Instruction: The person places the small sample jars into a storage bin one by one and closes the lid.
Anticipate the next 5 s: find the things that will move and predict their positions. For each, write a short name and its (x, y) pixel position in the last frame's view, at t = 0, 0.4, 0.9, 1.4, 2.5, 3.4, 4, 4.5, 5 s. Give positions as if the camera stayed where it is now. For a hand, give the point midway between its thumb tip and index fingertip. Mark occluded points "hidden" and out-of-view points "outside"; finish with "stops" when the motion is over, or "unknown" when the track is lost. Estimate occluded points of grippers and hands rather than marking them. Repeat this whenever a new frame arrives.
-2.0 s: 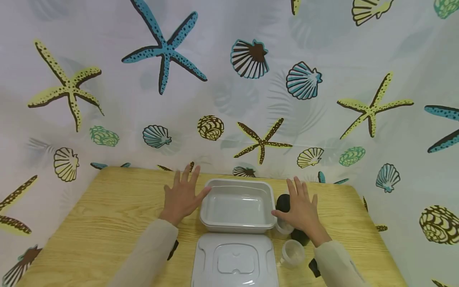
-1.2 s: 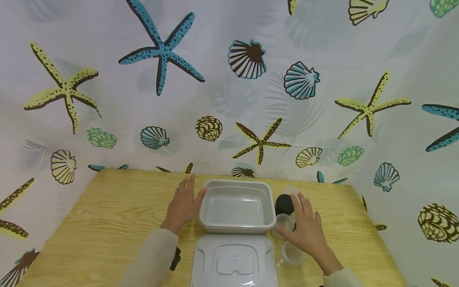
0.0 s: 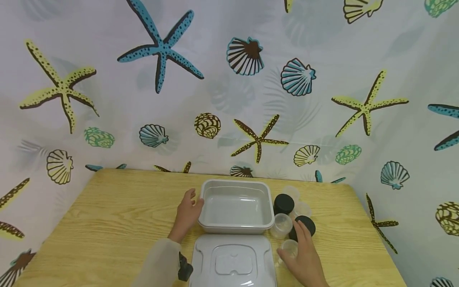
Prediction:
small clear plastic jar: (288, 251) (288, 251) (288, 251) (289, 251) (289, 252) (285, 241) (278, 227) (273, 219) (262, 208)
right hand: (268, 224) (270, 228) (269, 231) (268, 236) (268, 237) (262, 226) (258, 215) (254, 208) (243, 199)

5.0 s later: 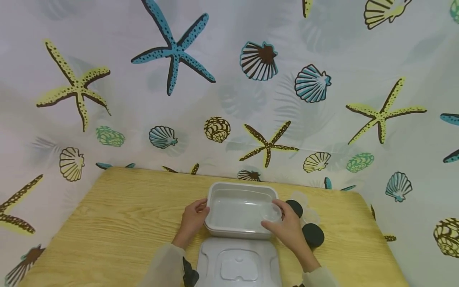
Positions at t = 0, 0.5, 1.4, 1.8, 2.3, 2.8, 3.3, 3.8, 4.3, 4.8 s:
small clear plastic jar: (271, 214) (252, 204) (234, 197) (226, 200) (221, 202) stops
right hand: (251, 203) (236, 195) (218, 189) (212, 192) (208, 194) (209, 194) (213, 192) (220, 191) (230, 194) (246, 201)

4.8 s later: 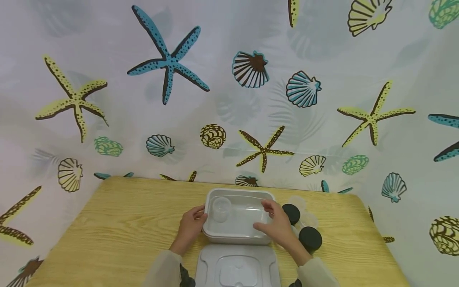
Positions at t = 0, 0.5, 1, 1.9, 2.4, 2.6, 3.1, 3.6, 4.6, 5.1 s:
right hand: (243, 205) (260, 212) (278, 214) (294, 223) (293, 227) stops

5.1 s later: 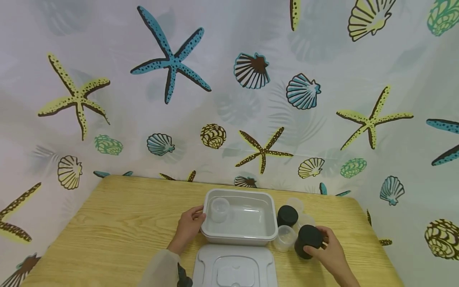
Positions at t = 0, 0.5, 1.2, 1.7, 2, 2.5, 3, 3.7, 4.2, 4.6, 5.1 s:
small black jar: (308, 241) (306, 233) (295, 227) (289, 223) (288, 218) (279, 213) (268, 213) (253, 214) (245, 215) (236, 217) (226, 219)
right hand: (289, 226) (287, 220) (278, 214) (272, 209) (271, 206) (263, 202) (252, 202) (239, 203) (233, 204) (224, 207) (215, 210)

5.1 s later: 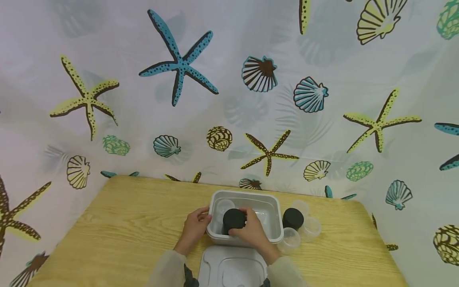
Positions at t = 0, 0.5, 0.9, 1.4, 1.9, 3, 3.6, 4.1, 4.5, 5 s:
small black jar: (234, 222) (227, 222) (224, 222) stops
right hand: (222, 212) (217, 213) (214, 213) (213, 213) (213, 214) (231, 209) (244, 209) (260, 212) (272, 215) (277, 222)

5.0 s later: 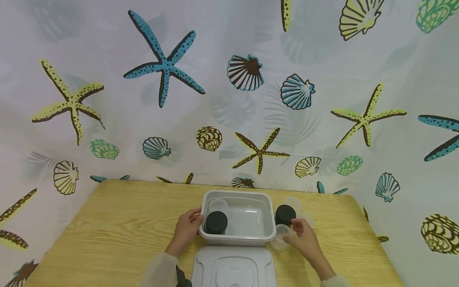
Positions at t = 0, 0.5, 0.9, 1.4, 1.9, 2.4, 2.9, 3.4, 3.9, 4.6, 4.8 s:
small clear plastic jar: (282, 237) (282, 236) (283, 236) (283, 237) (284, 234) (287, 233) (289, 228) (287, 223) (284, 219) (280, 214) (277, 214)
right hand: (270, 220) (266, 225) (265, 226) (264, 226) (266, 224) (270, 223) (271, 218) (270, 213) (268, 209) (263, 204) (261, 204)

